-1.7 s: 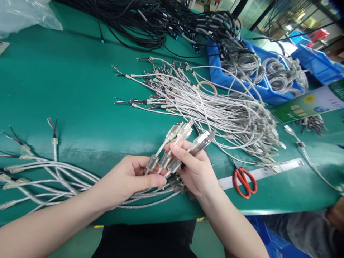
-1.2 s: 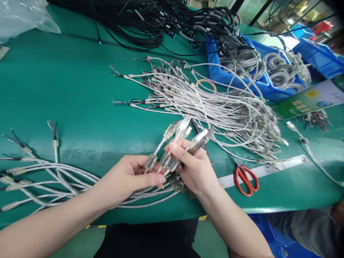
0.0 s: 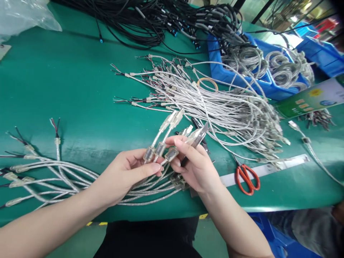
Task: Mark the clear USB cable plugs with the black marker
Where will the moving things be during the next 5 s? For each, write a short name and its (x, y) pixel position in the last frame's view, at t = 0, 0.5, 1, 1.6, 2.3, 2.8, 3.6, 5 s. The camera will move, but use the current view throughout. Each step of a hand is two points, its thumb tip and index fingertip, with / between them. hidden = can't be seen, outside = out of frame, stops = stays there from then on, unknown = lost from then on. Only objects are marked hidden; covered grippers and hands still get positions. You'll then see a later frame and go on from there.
bunch of silver USB cables with clear plugs: (148, 166) (147, 165) (147, 164) (140, 164) (133, 161) (133, 161) (131, 162) (131, 165)
thin metal blade: (198, 138) (211, 140) (211, 140) (232, 133) (159, 152) (159, 150) (161, 147) (164, 154)
left hand: (163, 165)/(164, 162) (163, 163)/(164, 164) (162, 161)/(163, 161) (158, 160)/(154, 156) (148, 151)/(150, 143) (150, 149)/(153, 144) (151, 152)/(151, 148) (157, 159)/(143, 157)
right hand: (176, 139)/(168, 143) (180, 138)/(178, 148) (180, 138)/(176, 147) (203, 139)/(200, 123) (165, 157)/(158, 142) (164, 155)/(159, 144) (167, 152)/(163, 145) (169, 157)/(164, 144)

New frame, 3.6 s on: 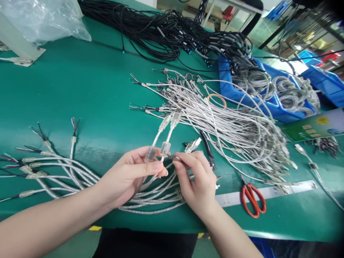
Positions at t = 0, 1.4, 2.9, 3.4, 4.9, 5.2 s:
bunch of silver USB cables with clear plugs: (148, 169) (146, 172) (153, 175) (164, 183) (172, 192) (171, 191)
thin metal blade: (173, 158) (176, 165) (213, 153) (210, 151) (204, 150) (205, 151)
left hand: (168, 162)/(166, 158) (173, 170)/(156, 165) (166, 167)/(172, 159) (177, 185)/(175, 183) (180, 192)/(183, 205) (180, 191)/(179, 198)
right hand: (178, 163)/(176, 155) (180, 168)/(177, 155) (197, 160)/(191, 149) (192, 159)/(186, 162) (189, 158)/(184, 164) (189, 158)/(184, 165)

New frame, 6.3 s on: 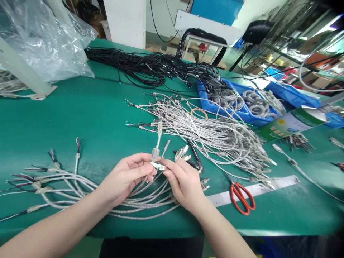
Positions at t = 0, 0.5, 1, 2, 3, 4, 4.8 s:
bunch of silver USB cables with clear plugs: (146, 179) (145, 178) (145, 179) (143, 180) (143, 181) (141, 178) (150, 193)
thin metal blade: (160, 167) (162, 165) (162, 168) (165, 171) (166, 167) (166, 166) (209, 157)
left hand: (155, 165)/(157, 160) (154, 163)/(156, 163) (153, 164)/(156, 163) (156, 170)/(149, 170) (157, 168)/(149, 168) (154, 162)/(147, 163) (160, 204)/(164, 166)
right hand: (166, 170)/(160, 161) (167, 169)/(163, 159) (166, 171)/(162, 160) (168, 173)/(166, 159) (168, 170)/(168, 160) (167, 168)/(169, 158) (213, 167)/(211, 158)

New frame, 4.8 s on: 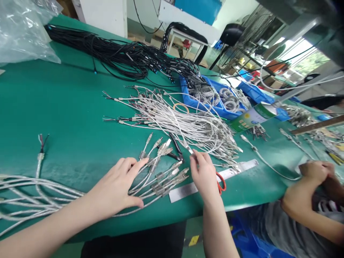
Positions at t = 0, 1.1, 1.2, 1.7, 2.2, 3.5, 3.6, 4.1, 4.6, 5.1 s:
bunch of silver USB cables with clear plugs: (132, 188) (132, 174) (128, 175) (135, 165) (129, 172) (126, 170) (125, 169) (125, 172) (121, 168) (123, 170)
thin metal blade: (189, 149) (196, 163) stops
black-handled cutters: (176, 149) (176, 149) (176, 149) (176, 149) (176, 149) (176, 149) (176, 149) (176, 149) (166, 149) (148, 153)
left hand: (142, 197)/(146, 160) (139, 178)/(143, 156) (139, 174)/(138, 147) (143, 170)/(135, 150) (149, 168)/(148, 161) (144, 161)/(142, 162) (141, 158)/(138, 162) (146, 166)/(145, 163) (141, 156)/(137, 156) (142, 160)/(138, 155)
right hand: (192, 157)/(191, 150) (174, 204)/(169, 205) (169, 206)/(162, 198) (156, 138)/(151, 136) (143, 149)/(138, 146) (151, 148)/(147, 149) (151, 149)/(146, 148) (150, 148)/(147, 146) (167, 152)/(166, 148) (150, 155)/(142, 149)

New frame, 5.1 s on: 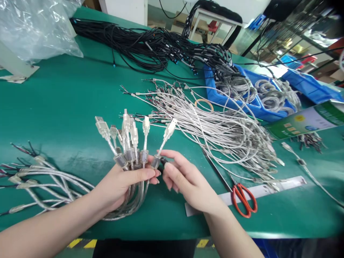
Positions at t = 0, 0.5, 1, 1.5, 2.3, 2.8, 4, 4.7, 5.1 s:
bunch of silver USB cables with clear plugs: (135, 178) (134, 181) (135, 184) (137, 182) (134, 180) (135, 181) (134, 185) stops
black-handled cutters: (165, 162) (158, 169) (160, 165) (162, 161) (156, 171) (159, 166) (160, 165) (174, 160) (172, 159)
left hand: (158, 170)/(153, 160) (159, 177)/(155, 168) (161, 178)/(158, 173) (161, 177)/(159, 174) (158, 171)/(155, 168) (158, 173)/(156, 171) (160, 181)/(158, 174) stops
right hand: (168, 164)/(158, 154) (158, 175)/(152, 161) (163, 168)/(157, 169) (168, 162)/(159, 165) (160, 174)/(153, 162) (166, 168)/(156, 166) (163, 170)/(156, 170) (172, 156)/(169, 162) (171, 154)/(173, 163)

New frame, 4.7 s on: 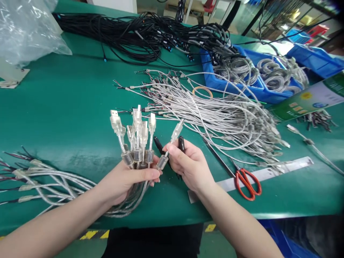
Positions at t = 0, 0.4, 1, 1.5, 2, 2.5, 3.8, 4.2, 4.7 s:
black-handled cutters: (171, 149) (170, 149) (160, 151) (167, 149) (155, 164) (158, 160) (171, 149) (174, 148) (199, 139)
left hand: (162, 171)/(159, 163) (161, 170)/(157, 164) (160, 167)/(155, 162) (163, 172)/(158, 166) (156, 169)/(156, 162) (159, 172)/(158, 163) (162, 172)/(159, 161) stops
right hand: (169, 145)/(167, 152) (168, 143)/(171, 153) (166, 152)/(158, 159) (165, 147)/(165, 154) (159, 167)/(153, 158) (158, 162)/(157, 162) (170, 144)/(172, 152) (170, 144)/(175, 153) (198, 129)/(189, 141)

